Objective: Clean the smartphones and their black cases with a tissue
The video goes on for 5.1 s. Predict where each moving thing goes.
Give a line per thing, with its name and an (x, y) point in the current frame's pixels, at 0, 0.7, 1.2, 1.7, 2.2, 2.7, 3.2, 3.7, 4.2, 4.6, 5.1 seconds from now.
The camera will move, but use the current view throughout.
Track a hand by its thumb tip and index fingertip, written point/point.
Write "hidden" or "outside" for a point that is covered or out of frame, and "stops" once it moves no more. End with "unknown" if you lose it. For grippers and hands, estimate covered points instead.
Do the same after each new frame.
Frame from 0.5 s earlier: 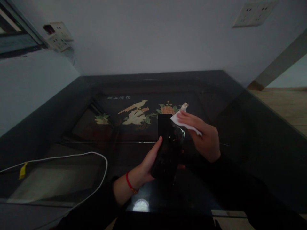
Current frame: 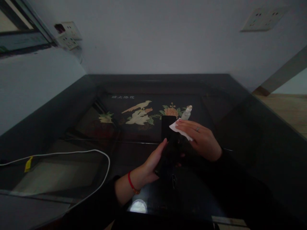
black phone case with charm: (170, 151) (171, 149) (170, 147) (160, 140) (162, 141) (167, 145) (170, 150) (183, 168) (166, 139) (138, 135) (144, 128)
white tissue: (180, 129) (166, 164) (161, 172) (171, 174) (182, 167) (187, 158) (194, 141) (203, 134) (203, 130) (197, 130) (195, 131)
left hand: (167, 140)/(181, 147) (158, 136)/(175, 143) (162, 136)/(173, 136) (151, 131)/(165, 128) (155, 133)/(172, 131) (163, 139)/(169, 132) (167, 141)/(171, 132) (177, 153)/(185, 142) (156, 131)/(167, 124) (141, 131)/(136, 117) (152, 125)/(143, 110)
right hand: (183, 137)/(171, 132) (165, 168)/(157, 165) (163, 188)/(154, 183) (173, 182)/(163, 178) (188, 172)/(176, 168) (191, 164)/(179, 156) (199, 146)/(194, 133) (201, 133)/(192, 132) (203, 129)/(197, 127) (198, 128)/(193, 126) (195, 129)/(191, 128)

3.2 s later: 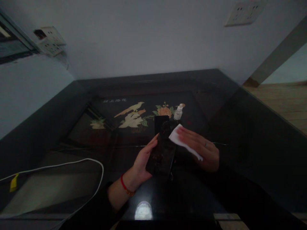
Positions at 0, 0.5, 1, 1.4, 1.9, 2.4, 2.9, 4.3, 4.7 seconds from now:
black phone case with charm: (163, 151) (176, 168) (157, 140) (129, 139) (137, 131) stops
dark blue smartphone: (162, 130) (162, 130) (162, 130) (162, 130) (162, 130) (162, 130) (162, 135) (167, 154) (167, 153)
white tissue: (183, 140) (193, 132) (194, 128) (189, 127) (187, 129) (189, 126) (178, 129) (168, 134) (170, 132)
left hand: (159, 142)/(164, 133) (169, 153)/(176, 142) (146, 133)/(158, 125) (131, 135)/(126, 121) (145, 127)/(134, 112) (151, 123)/(143, 109) (156, 126)/(157, 120) (159, 138)/(165, 130) (159, 137)/(165, 130)
right hand: (189, 144)/(182, 133) (191, 132)/(182, 131) (193, 127)/(188, 124) (189, 126)/(184, 124) (187, 127)/(183, 126) (187, 125)/(185, 122) (176, 127)/(174, 124) (174, 135)/(162, 128) (173, 136)/(162, 129)

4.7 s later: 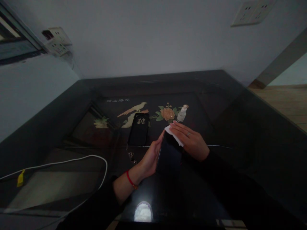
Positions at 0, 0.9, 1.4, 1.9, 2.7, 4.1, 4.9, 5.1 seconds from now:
dark blue smartphone: (170, 155) (171, 153) (171, 153) (172, 145) (170, 145) (170, 147) (168, 146) (166, 143)
white tissue: (174, 134) (177, 134) (177, 136) (165, 159) (175, 143) (181, 140) (187, 133) (176, 155)
left hand: (162, 139)/(169, 131) (160, 138)/(171, 132) (159, 137)/(171, 132) (157, 136)/(167, 130) (156, 135)/(165, 128) (158, 136)/(168, 128) (157, 136)/(163, 128) (154, 134)/(162, 126)
right hand: (177, 138)/(166, 131) (179, 141)/(167, 134) (180, 142)/(169, 134) (169, 165)/(159, 158) (178, 152)/(167, 146) (185, 146)/(175, 138) (190, 140)/(181, 131) (181, 158)/(170, 153)

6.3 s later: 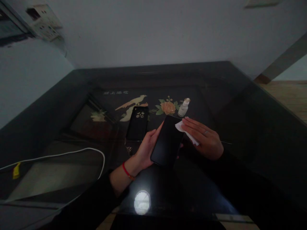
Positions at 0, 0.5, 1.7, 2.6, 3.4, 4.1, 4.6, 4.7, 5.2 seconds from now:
dark blue smartphone: (168, 142) (168, 140) (167, 138) (170, 138) (172, 141) (174, 149) (175, 144) (175, 145) (171, 142)
white tissue: (186, 131) (180, 138) (171, 161) (174, 145) (162, 166) (178, 133) (169, 151) (171, 147) (187, 130)
left hand: (158, 130)/(166, 121) (157, 130)/(165, 121) (157, 129)/(164, 120) (157, 130)/(165, 121) (158, 131)/(170, 125) (162, 133)/(177, 129) (160, 132)/(172, 127) (159, 132)/(172, 126) (158, 131)/(169, 123)
right hand: (190, 135)/(181, 126) (184, 145)/(173, 139) (178, 160)/(166, 156) (178, 153)/(168, 146) (169, 164)/(159, 158) (181, 139)/(171, 132) (177, 152)/(165, 147) (179, 149)/(167, 143) (188, 142)/(177, 135)

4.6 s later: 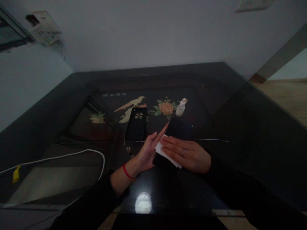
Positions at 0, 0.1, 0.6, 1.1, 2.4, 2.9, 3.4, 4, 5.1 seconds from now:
dark blue smartphone: (174, 144) (174, 144) (169, 141) (167, 140) (170, 149) (170, 152) (170, 149) (168, 143) (164, 140)
white tissue: (167, 150) (169, 146) (184, 130) (186, 130) (190, 120) (180, 124) (166, 142) (160, 163) (162, 160)
left hand: (158, 132)/(170, 127) (158, 132)/(170, 126) (156, 131)/(167, 123) (155, 130)/(163, 121) (162, 135)/(177, 135) (160, 135)/(166, 127) (153, 132)/(167, 129) (148, 129)/(162, 124) (143, 126)/(160, 122)
right hand: (175, 151)/(163, 146) (176, 148)/(165, 142) (185, 141)/(174, 134) (186, 140)/(178, 132) (189, 120)/(183, 116) (181, 132)/(172, 124) (170, 148)/(161, 141) (163, 168)/(154, 162) (166, 165)/(157, 159)

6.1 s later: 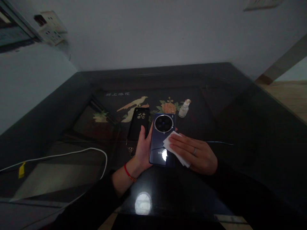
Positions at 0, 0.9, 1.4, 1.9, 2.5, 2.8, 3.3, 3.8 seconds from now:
dark blue smartphone: (163, 139) (167, 143) (162, 140) (167, 142) (160, 140) (161, 140) (172, 160) (171, 156)
white tissue: (176, 148) (166, 148) (176, 141) (165, 142) (172, 173) (173, 166) (185, 133) (185, 133)
left hand: (145, 125)/(160, 121) (149, 129)/(162, 124) (146, 126)/(158, 122) (149, 128)/(161, 123) (144, 125)/(161, 121) (145, 125)/(162, 121) (159, 134)/(177, 133) (157, 131)/(175, 129)
right hand: (179, 159)/(167, 153) (171, 151)/(162, 145) (180, 143)/(170, 137) (168, 149)/(159, 142) (178, 173)/(167, 169) (179, 168)/(169, 164) (188, 140)/(178, 131) (189, 140)/(179, 132)

